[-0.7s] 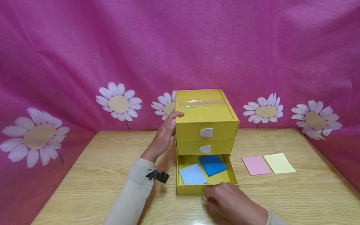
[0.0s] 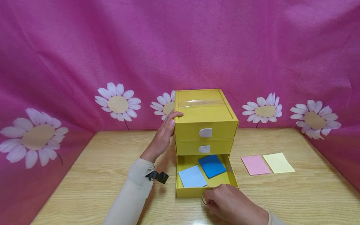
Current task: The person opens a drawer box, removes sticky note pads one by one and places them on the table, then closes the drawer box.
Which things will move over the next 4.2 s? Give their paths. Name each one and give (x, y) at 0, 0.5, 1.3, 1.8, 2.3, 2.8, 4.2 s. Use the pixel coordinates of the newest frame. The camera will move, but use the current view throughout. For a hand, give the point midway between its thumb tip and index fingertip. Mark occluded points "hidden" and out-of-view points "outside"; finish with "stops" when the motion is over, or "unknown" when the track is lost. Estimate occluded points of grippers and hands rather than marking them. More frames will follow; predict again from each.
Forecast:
right hand: (208, 204) (210, 203) (210, 202) (210, 202) (208, 198) (204, 187) (192, 177)

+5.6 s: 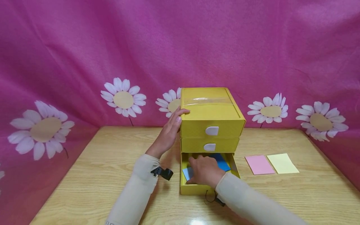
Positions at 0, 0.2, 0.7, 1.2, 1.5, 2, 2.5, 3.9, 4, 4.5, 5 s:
light blue sticky note pad: (194, 174) (194, 174) (194, 170) (194, 169) (194, 169) (198, 168) (203, 168) (228, 168) (230, 169) (240, 170) (248, 172)
right hand: (192, 173) (192, 171) (192, 170) (195, 170) (194, 169) (197, 168) (202, 168) (225, 166) (227, 166) (236, 169) (243, 169)

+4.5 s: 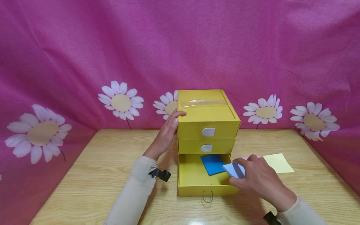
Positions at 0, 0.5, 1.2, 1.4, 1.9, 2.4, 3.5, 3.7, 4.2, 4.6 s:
light blue sticky note pad: (236, 170) (243, 171) (253, 173) (255, 173) (259, 175) (260, 177) (264, 182) (264, 183) (266, 185) (266, 186)
right hand: (232, 169) (240, 169) (248, 171) (251, 171) (256, 172) (260, 176) (262, 182) stops

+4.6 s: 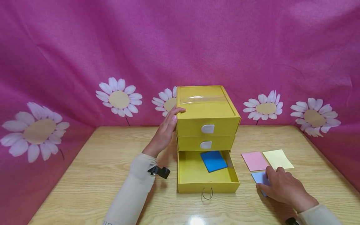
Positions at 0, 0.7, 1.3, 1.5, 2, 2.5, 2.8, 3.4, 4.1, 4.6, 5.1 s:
right hand: (261, 179) (261, 178) (262, 174) (260, 173) (252, 169) (242, 165) (238, 164) (228, 163) (217, 163) (213, 164) (211, 163)

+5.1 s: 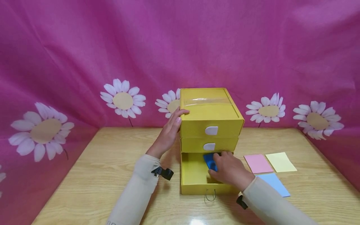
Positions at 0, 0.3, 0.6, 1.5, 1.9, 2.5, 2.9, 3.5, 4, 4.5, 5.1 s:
dark blue sticky note pad: (214, 162) (213, 162) (213, 162) (211, 162) (209, 161) (206, 164) stops
right hand: (214, 164) (213, 165) (214, 165) (213, 165) (211, 165) (209, 166) (208, 168) (208, 169) (207, 169) stops

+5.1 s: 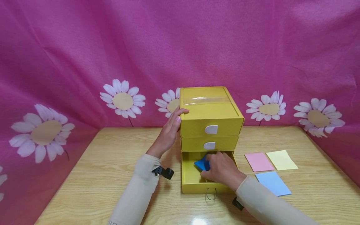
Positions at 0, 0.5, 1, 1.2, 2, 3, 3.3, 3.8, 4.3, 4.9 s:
dark blue sticky note pad: (205, 164) (206, 164) (207, 164) (208, 164) (215, 164) (234, 162) (239, 162) (249, 163) (257, 164) (272, 167)
right hand: (207, 166) (208, 164) (210, 164) (210, 163) (216, 163) (234, 161) (239, 162) (248, 164) (257, 163) (271, 166)

